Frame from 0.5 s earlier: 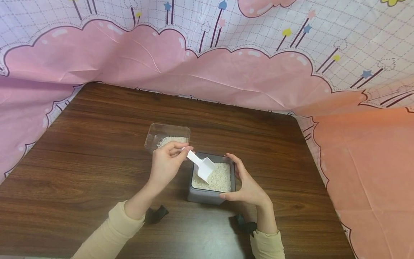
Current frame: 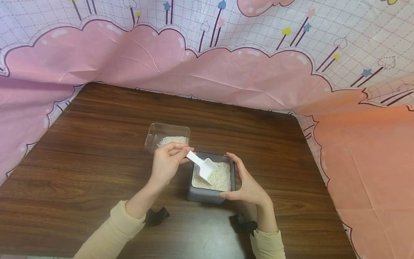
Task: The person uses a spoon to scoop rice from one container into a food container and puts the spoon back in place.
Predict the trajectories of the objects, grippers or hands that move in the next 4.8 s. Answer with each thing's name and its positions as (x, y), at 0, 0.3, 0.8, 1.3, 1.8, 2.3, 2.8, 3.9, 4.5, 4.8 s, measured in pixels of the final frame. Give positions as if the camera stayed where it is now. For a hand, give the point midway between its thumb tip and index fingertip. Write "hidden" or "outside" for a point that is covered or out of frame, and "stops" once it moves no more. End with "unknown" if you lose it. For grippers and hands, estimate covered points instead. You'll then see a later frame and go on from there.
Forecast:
white plastic scoop: (203, 165) (203, 165) (203, 164) (202, 160) (201, 155) (197, 150) (186, 141) (155, 133) stops
left hand: (193, 147) (192, 148) (188, 148) (184, 145) (182, 141) (177, 137) (167, 129) (136, 127) stops

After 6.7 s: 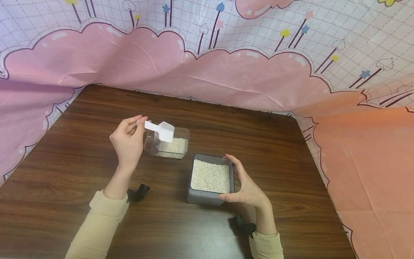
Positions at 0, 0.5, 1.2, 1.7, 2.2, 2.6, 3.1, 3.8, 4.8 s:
white plastic scoop: (160, 129) (173, 133) (192, 146) (200, 161) (201, 167) (200, 169) (201, 170) (203, 169) (198, 164)
left hand: (148, 117) (153, 119) (179, 126) (199, 144) (202, 151) (195, 152) (192, 154) (188, 155) (180, 152)

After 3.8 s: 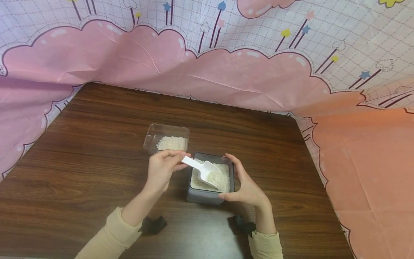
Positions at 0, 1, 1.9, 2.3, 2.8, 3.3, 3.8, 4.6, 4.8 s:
white plastic scoop: (202, 168) (198, 163) (195, 154) (189, 150) (178, 140) (166, 134) (159, 134) (154, 135) (154, 136)
left hand: (188, 153) (180, 151) (172, 144) (168, 139) (156, 130) (146, 127) (139, 130) stops

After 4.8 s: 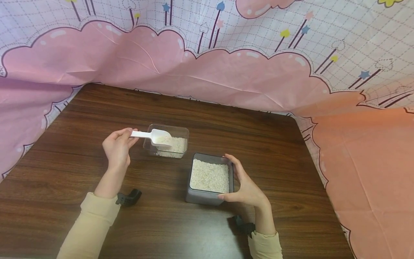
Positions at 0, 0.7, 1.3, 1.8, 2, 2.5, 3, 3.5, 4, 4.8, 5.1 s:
white plastic scoop: (153, 136) (153, 134) (157, 135) (159, 123) (161, 125) (182, 142) (195, 154) (201, 166) (200, 167) stops
left hand: (136, 129) (142, 122) (157, 125) (143, 112) (141, 113) (165, 126) (189, 138) (206, 154) (199, 154) (187, 150) (184, 150)

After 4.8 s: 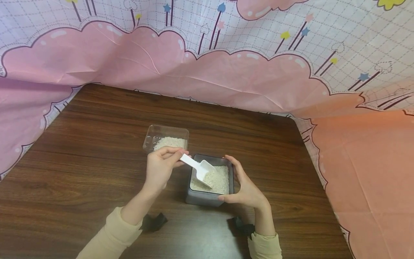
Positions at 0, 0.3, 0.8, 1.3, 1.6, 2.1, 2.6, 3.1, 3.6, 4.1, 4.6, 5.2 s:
white plastic scoop: (199, 168) (198, 166) (198, 164) (195, 159) (188, 152) (169, 140) (150, 131) (149, 134) (149, 134) (153, 136) (162, 135) (178, 140)
left hand: (187, 151) (184, 151) (181, 149) (176, 145) (168, 140) (150, 131) (131, 125) (131, 128) (134, 125) (143, 123) (163, 132) (160, 123)

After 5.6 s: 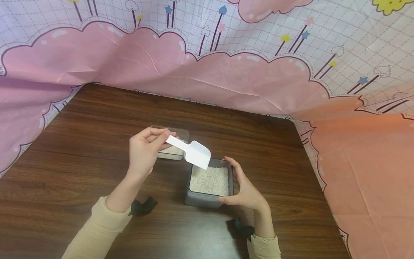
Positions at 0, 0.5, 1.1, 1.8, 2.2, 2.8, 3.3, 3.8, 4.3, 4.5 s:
white plastic scoop: (189, 150) (200, 161) (202, 167) (201, 167) (200, 167) (197, 164) (192, 156) (169, 138) (152, 130) (150, 132)
left hand: (174, 132) (198, 146) (199, 150) (191, 151) (187, 151) (180, 150) (171, 145) (147, 131) (131, 125) (131, 127)

